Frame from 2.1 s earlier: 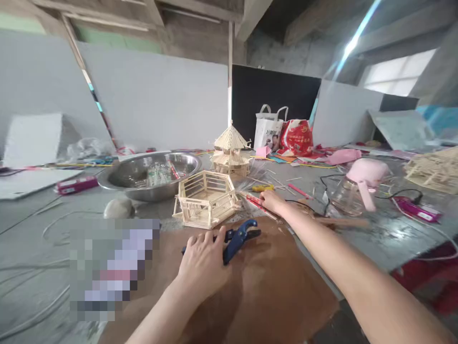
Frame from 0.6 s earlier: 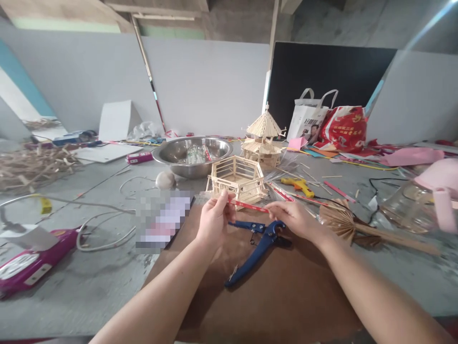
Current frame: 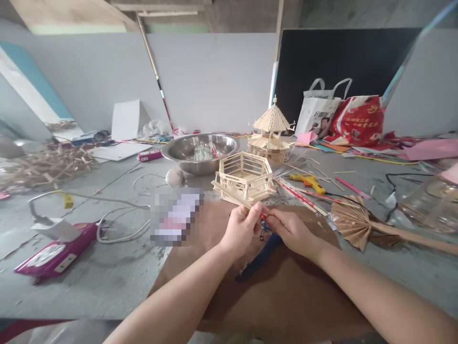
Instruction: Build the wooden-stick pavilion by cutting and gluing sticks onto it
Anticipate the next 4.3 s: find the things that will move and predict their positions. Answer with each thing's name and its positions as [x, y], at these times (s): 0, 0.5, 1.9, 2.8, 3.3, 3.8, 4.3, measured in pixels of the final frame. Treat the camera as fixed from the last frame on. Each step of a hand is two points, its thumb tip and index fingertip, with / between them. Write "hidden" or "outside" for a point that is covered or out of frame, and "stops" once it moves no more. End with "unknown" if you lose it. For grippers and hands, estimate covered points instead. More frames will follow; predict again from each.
pair of wooden chopsticks: [250, 209] [274, 232] [354, 176] [313, 220] [351, 164] [291, 195] [284, 195]
red and clear chopstick wrapper: [261, 217] [265, 257] [263, 210] [308, 287] hidden hidden hidden
left hand: [261, 205]/[268, 215] [286, 230]/[277, 249] [264, 213]/[261, 220] [274, 223]/[277, 224] [260, 212]/[263, 211] [270, 214]/[274, 211] [273, 213]/[275, 221]
right hand: [267, 220]/[266, 230] [287, 201]/[279, 204] [378, 169]/[364, 171] [315, 231]/[314, 237] [362, 144]/[345, 155] [304, 176]/[290, 179] [282, 192]/[269, 195]

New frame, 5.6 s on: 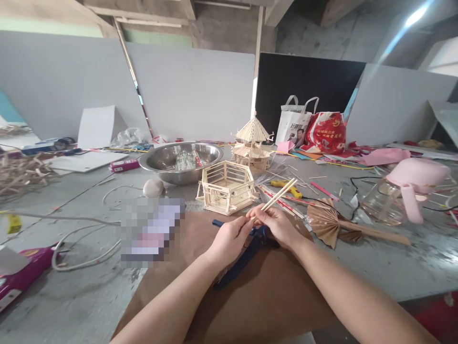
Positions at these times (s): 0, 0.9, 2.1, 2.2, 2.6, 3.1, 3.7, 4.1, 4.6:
hexagonal wooden-stick frame: [228, 187] [230, 188] [231, 190] [231, 190] [236, 193] [239, 194] stops
pair of wooden chopsticks: [272, 201] [273, 199] [264, 198] [264, 198] [275, 193] [272, 199] [261, 198] [258, 200] [256, 199]
left hand: [253, 224]/[254, 233] [238, 218]/[238, 203] [216, 205]/[220, 201] unknown
right hand: [257, 210]/[254, 216] [269, 197]/[264, 203] [258, 201]/[251, 198] [259, 201]/[252, 198] [269, 196]/[264, 196] [266, 201]/[261, 202] [255, 210]/[252, 204] stops

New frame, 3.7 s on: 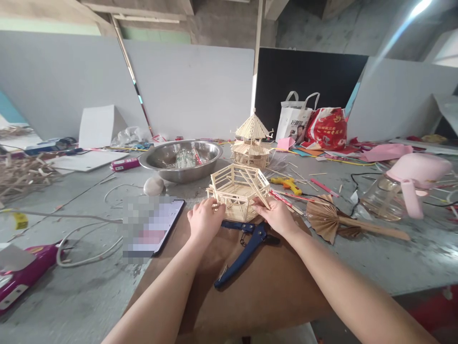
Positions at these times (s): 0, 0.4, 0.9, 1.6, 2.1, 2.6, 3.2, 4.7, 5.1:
pair of wooden chopsticks: [260, 195] [257, 197] [255, 196] [287, 180] [282, 189] [283, 188] [285, 185] [288, 170] [278, 183]
left hand: [220, 205]/[218, 206] [231, 213]/[230, 206] [236, 212]/[234, 203] [236, 215]/[238, 203] [237, 216]/[237, 207] [238, 217]/[237, 206] [232, 211]/[228, 211] [208, 201]/[213, 203] [210, 195]/[213, 196]
right hand: [254, 207]/[251, 201] [252, 206]/[249, 202] [252, 206]/[250, 202] [276, 188]/[271, 186] [273, 188]/[267, 189] [273, 188]/[268, 191] [275, 189]/[272, 190] [279, 178]/[276, 177] [267, 191]/[265, 192]

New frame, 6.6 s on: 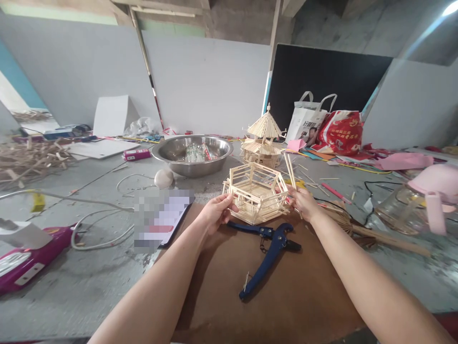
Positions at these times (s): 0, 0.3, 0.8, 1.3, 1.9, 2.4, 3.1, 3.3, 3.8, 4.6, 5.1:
hexagonal wooden-stick frame: [257, 192] [257, 193] [257, 193] [256, 193] [256, 193] [256, 192] [256, 193] [257, 193] [257, 192] [256, 192] [249, 179]
pair of wooden chopsticks: [293, 183] [294, 183] [307, 175] [268, 190] [266, 191] [265, 192] [254, 195] [254, 195] [266, 183] [264, 184] [299, 170]
left hand: [234, 195]/[234, 202] [236, 195]/[235, 202] [234, 195]/[236, 205] [239, 196]/[232, 181] [250, 201]/[249, 191] [248, 199]/[249, 188] [249, 198]/[249, 185] [250, 198]/[249, 185] [249, 197]/[249, 186] [250, 201]/[249, 184] [249, 203]/[247, 182]
right hand: [285, 186]/[278, 188] [285, 186]/[278, 188] [295, 181]/[291, 179] [268, 201]/[263, 196] [267, 201]/[261, 198] [267, 201]/[260, 196] [260, 202]/[251, 199] [260, 201]/[252, 200] [260, 198]/[253, 200] [255, 201]/[255, 201] [285, 183]/[276, 185]

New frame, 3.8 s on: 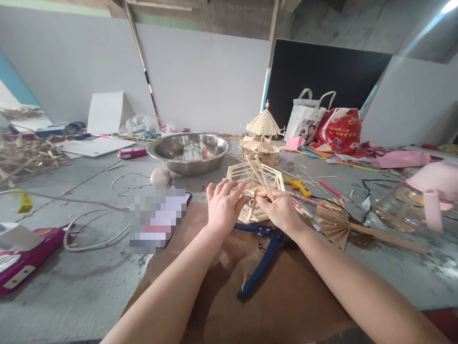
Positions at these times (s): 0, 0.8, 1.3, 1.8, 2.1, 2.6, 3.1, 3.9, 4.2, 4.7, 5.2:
hexagonal wooden-stick frame: [255, 191] [255, 191] [248, 177] stops
blue cutter: [270, 252] [270, 252] [270, 252] [274, 241] [265, 230] [255, 219] [255, 225] [251, 227] [250, 231] [246, 231] [248, 226]
pair of wooden chopsticks: [264, 182] [263, 183] [298, 169] [294, 190] [293, 185] [289, 196] [262, 217] [307, 178] [293, 156] [282, 149] [304, 131]
left hand: [247, 197]/[247, 185] [248, 201]/[247, 183] [247, 202]/[245, 181] [277, 268]/[269, 252] [262, 244]/[260, 231] [253, 233]/[248, 227] [254, 236]/[252, 226] [250, 239]/[246, 232] [252, 264]/[250, 212] [240, 250]/[246, 215] [241, 237]/[247, 215]
right hand: [258, 197]/[251, 199] [253, 201]/[253, 200] [283, 182]/[274, 184] [300, 200]/[297, 197] [298, 194]/[294, 196] [290, 202]/[291, 209] [279, 227]/[277, 232] [308, 194]/[303, 198] [284, 158]/[281, 158] [274, 149]/[272, 149] [300, 133]/[292, 140]

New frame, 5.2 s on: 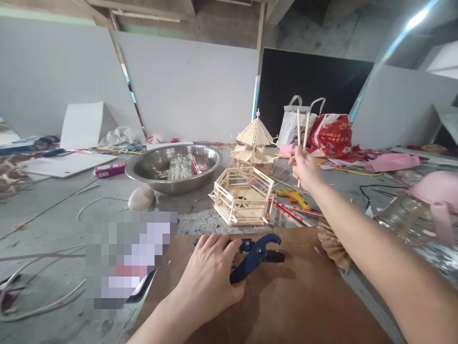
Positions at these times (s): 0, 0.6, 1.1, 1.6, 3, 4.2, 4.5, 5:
blue cutter: [247, 263] [244, 245] [250, 247] [247, 254] [245, 276] stops
pair of wooden chopsticks: [302, 143] [300, 212] [292, 217] [299, 210] [276, 186] [263, 201] stops
left hand: [238, 279]/[245, 246] [246, 263]/[243, 226] [250, 266]/[248, 229] [247, 272]/[248, 239] [252, 243]/[252, 235] [230, 214]/[235, 201] stops
right hand: [297, 147]/[289, 154] [297, 220]/[284, 226] [284, 232]/[284, 243] [296, 219]/[285, 217] [270, 179]/[268, 181] [278, 203]/[270, 201] stops

